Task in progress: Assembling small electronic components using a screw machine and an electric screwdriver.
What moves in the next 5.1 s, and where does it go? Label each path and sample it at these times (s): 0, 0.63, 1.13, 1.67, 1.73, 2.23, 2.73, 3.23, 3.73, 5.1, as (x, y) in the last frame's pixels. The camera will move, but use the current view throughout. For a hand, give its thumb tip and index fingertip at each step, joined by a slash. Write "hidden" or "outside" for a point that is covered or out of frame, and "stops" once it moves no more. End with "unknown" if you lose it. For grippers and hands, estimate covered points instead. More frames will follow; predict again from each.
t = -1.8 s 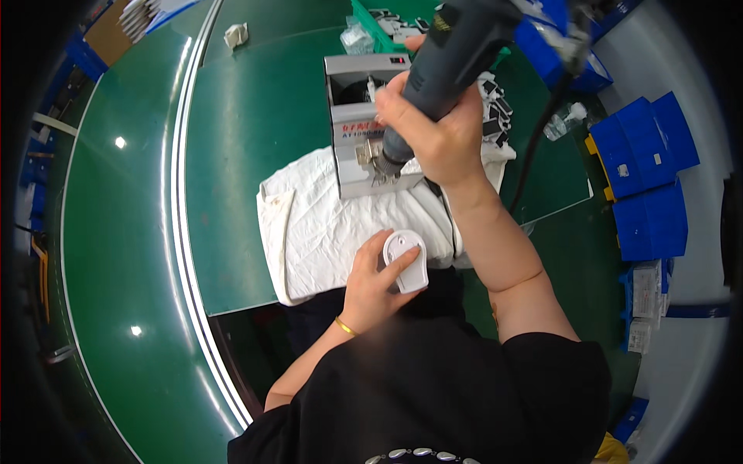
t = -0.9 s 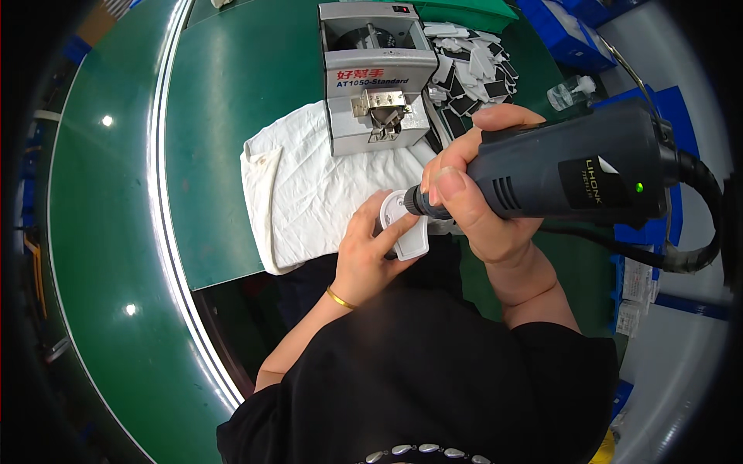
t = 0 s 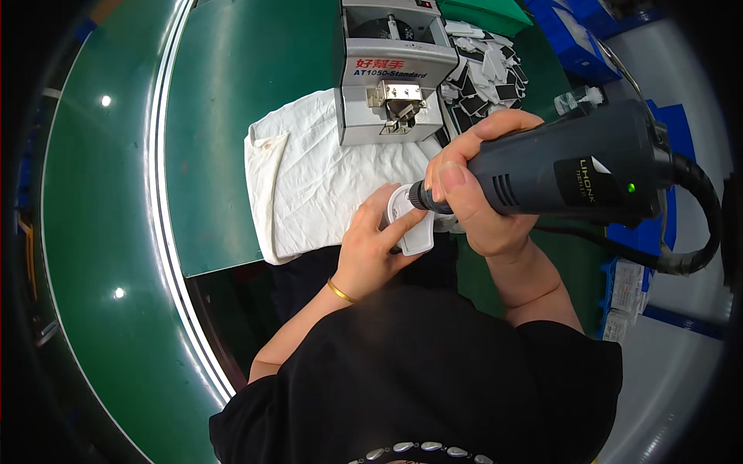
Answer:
dark electric screwdriver: (546, 168) (546, 120) (523, 110) (529, 113) (530, 113) (538, 117) stops
white miniature plastic toilet: (410, 220) (417, 213) (292, 180) (116, 186) (122, 94) stops
white miniature plastic toilet: hidden hidden outside outside outside (230, 456) (208, 334) (400, 189) (403, 182) (389, 196)
left hand: (412, 247)/(424, 210) (399, 250)/(428, 241) (278, 204)/(257, 179) (140, 188)/(122, 203) (141, 195)/(116, 211) (247, 440)/(210, 433) (241, 301)/(195, 280) (423, 198)/(369, 164) (417, 237)/(376, 127) (413, 227)/(340, 133)
right hand: (446, 170)/(473, 118) (532, 100)/(539, 103) (520, 97)/(526, 92) (497, 88)/(509, 68) (483, 98)/(493, 75) (386, 165)/(380, 137) (377, 196)/(372, 165) (392, 222)/(405, 161) (390, 218)/(395, 162) (473, 125)/(478, 112)

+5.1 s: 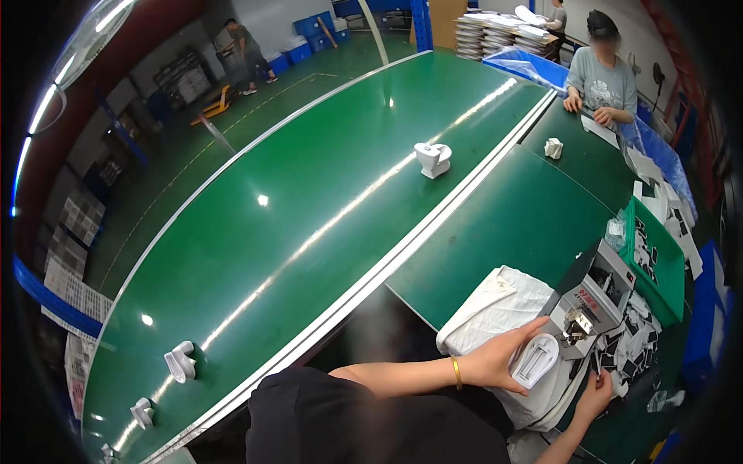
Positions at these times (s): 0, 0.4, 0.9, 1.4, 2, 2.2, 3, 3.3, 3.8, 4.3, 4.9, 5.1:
dark electric screwdriver: (633, 391) (633, 391) (633, 391) (633, 391) (633, 391) (633, 391) (631, 391) (642, 392) (650, 314) (638, 301) (616, 379) (611, 378)
white miniature plastic toilet: (535, 361) (538, 360) (537, 378) (547, 362) (550, 364) (549, 368) (537, 384) (528, 381) (522, 382) stops
white battery cover: (599, 364) (580, 357) (545, 378) (536, 370) (532, 368) (521, 377) (515, 384) (510, 383) (510, 389) stops
left hand: (521, 392)/(544, 311) (525, 391)/(553, 312) (518, 402)/(557, 333) (517, 396)/(558, 322) (527, 386)/(549, 316) (523, 371)/(543, 318) (494, 408)/(535, 336) (491, 409)/(529, 342) (493, 409)/(526, 382) stops
right hand: (594, 374)/(604, 368) (587, 369)/(597, 357) (549, 378)/(557, 361) (545, 372)/(554, 356) (536, 372)/(562, 342) (528, 375)/(553, 344) (634, 378)/(642, 387) (645, 382)/(645, 375) (619, 313)/(660, 283) (618, 290)/(636, 272) (588, 363)/(623, 338) (583, 365)/(617, 342)

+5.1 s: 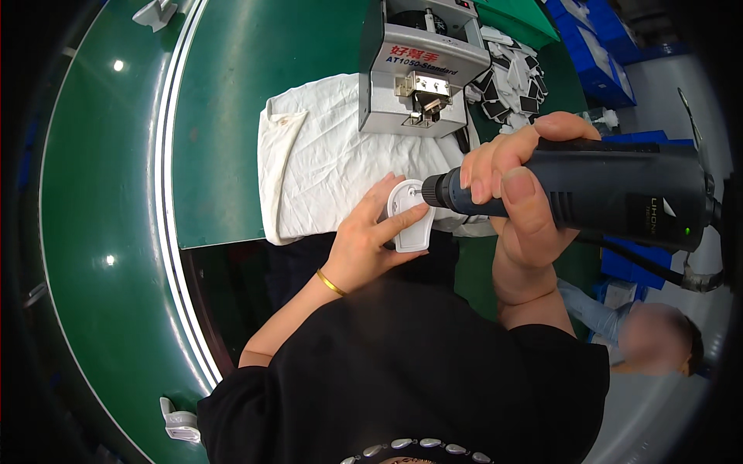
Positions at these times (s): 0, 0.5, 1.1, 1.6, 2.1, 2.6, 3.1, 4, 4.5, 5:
dark electric screwdriver: (569, 186) (564, 186) (551, 172) (548, 176) (563, 139) (545, 140) (547, 139) (554, 135) stops
white miniature plastic toilet: (410, 215) (410, 215) (410, 215) (409, 217) (406, 209) (202, 130) (124, 121) stops
white miniature plastic toilet: (180, 422) (180, 422) (180, 422) (180, 422) (180, 422) (180, 422) (180, 422) (487, 171) (466, 200) (439, 194)
white battery cover: hidden hidden hidden hidden hidden hidden hidden hidden (478, 74) (512, 76)
left hand: (415, 249)/(426, 209) (416, 249)/(427, 209) (417, 249)/(427, 208) (418, 250)/(427, 209) (398, 248)/(427, 240) (197, 161)/(178, 142) (136, 215)/(102, 224) (393, 203)/(377, 150) (441, 250)/(410, 150) (434, 244)/(379, 141)
right hand: (494, 175)/(534, 110) (500, 174)/(535, 106) (486, 162)/(517, 107) (480, 166)/(508, 107) (551, 116)/(560, 119) (550, 118)/(558, 121) (528, 122)/(536, 104) (439, 206)/(454, 136) (470, 79)/(488, 63) (525, 77)/(527, 64)

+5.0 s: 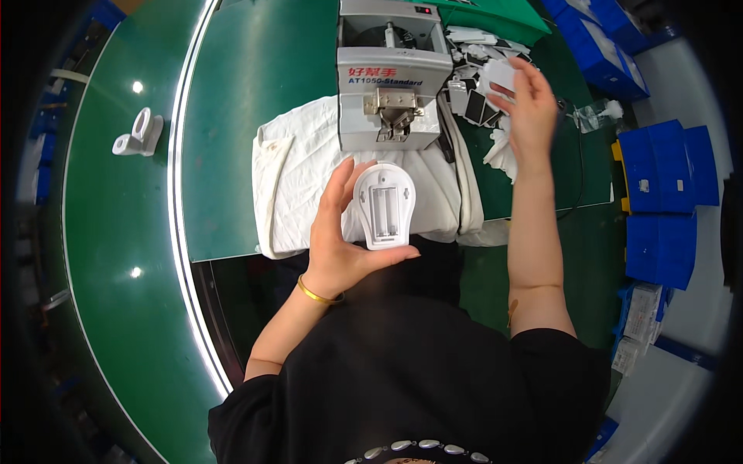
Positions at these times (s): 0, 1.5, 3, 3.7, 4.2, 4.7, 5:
dark electric screwdriver: (550, 135) (550, 135) (514, 52) (551, 147) stops
grey screw feeder machine: (391, 77) (391, 77) (391, 77) (391, 77) (391, 77) (376, 97) (374, 99)
white miniature plastic toilet: (384, 206) (395, 207) (393, 230) (230, 190) (217, 212) stops
white battery cover: (498, 77) (399, 221) (393, 237) hidden hidden hidden hidden
left hand: (413, 255)/(350, 158) (396, 222)/(353, 149) (393, 264)/(402, 203) (237, 215)/(223, 146) (283, 149)/(251, 92) (301, 39)/(348, 40) (277, 41)/(325, 33)
right hand: (511, 76)/(513, 62) (405, 204)/(403, 156) (491, 46)/(496, 18) (545, 130)/(549, 129) (569, 125)/(573, 126) (449, 47)/(418, 32) (454, 41)/(416, 14)

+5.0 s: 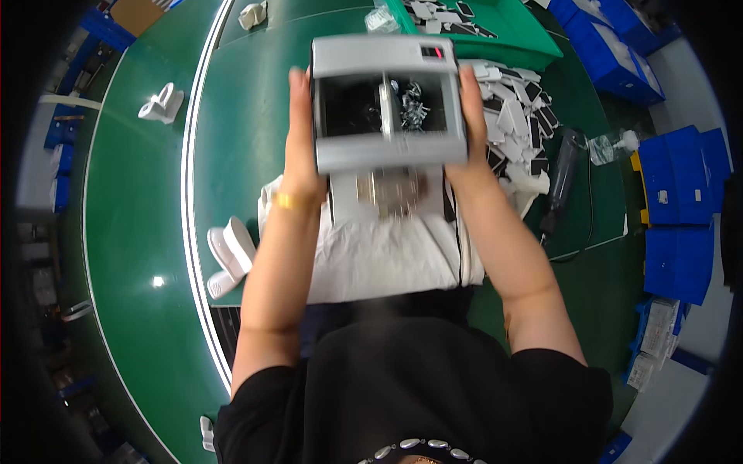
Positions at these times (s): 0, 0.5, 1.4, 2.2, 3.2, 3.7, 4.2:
grey screw feeder machine: (389, 133) (391, 146) (397, 103) (391, 106) (398, 106) stops
white miniature plastic toilet: (230, 256) (230, 256) (230, 256) (230, 256) (230, 256) (230, 256) (295, 232)
left hand: (292, 75)/(338, 69) (299, 92)/(336, 81) (325, 44)/(370, 54) (320, 52)/(365, 63) (310, 172)/(319, 155) (291, 255)/(273, 193) (314, 271)/(271, 193)
right hand: (462, 70)/(423, 47) (452, 106)/(428, 75) (453, 49)/(412, 50) (443, 50)/(407, 52) (412, 197)/(414, 194) (432, 204)/(438, 198) (507, 83)/(509, 80)

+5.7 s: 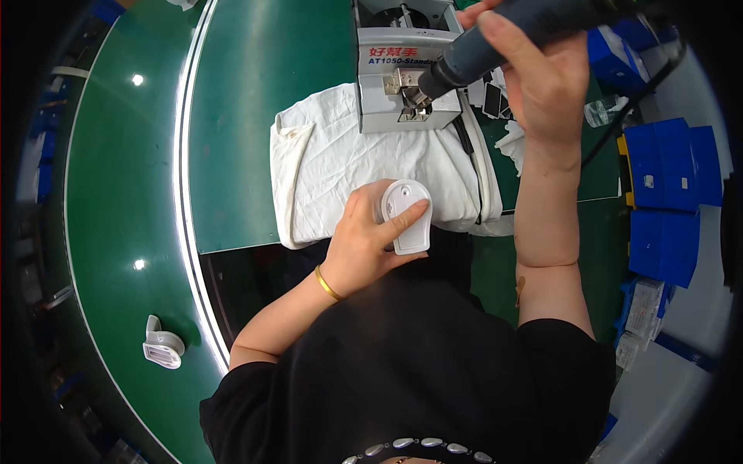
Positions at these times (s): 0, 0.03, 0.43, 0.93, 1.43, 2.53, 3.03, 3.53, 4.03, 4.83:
dark electric screwdriver: (511, 29) (507, 34) (464, 21) (429, 155) (413, 192) (491, 114) (563, 135) stops
white miniature plastic toilet: (406, 216) (407, 218) (406, 219) (406, 220) (407, 220) (410, 215) (382, 210) (139, 142) (145, 122) (145, 122)
white miniature plastic toilet: (163, 345) (163, 345) (163, 345) (163, 345) (163, 345) (163, 345) (163, 345) (163, 345) (101, 293) (404, 188)
left hand: (414, 253)/(430, 205) (413, 253)/(429, 207) (414, 252)/(427, 208) (415, 249)/(426, 209) (416, 250)/(425, 211) (423, 249)/(431, 206) (348, 230)/(365, 206) (159, 142)/(143, 153) (130, 257)/(125, 245) (429, 232)/(403, 132)
right hand: (518, 29)/outside (501, 27)/outside outside (489, 136)/(514, 52) (460, 176)/(486, 101) (491, 126)/(505, 68) (553, 115)/(558, 113) (563, 108)/(578, 107) (489, 114)/(501, 85) (473, 120)/(485, 103)

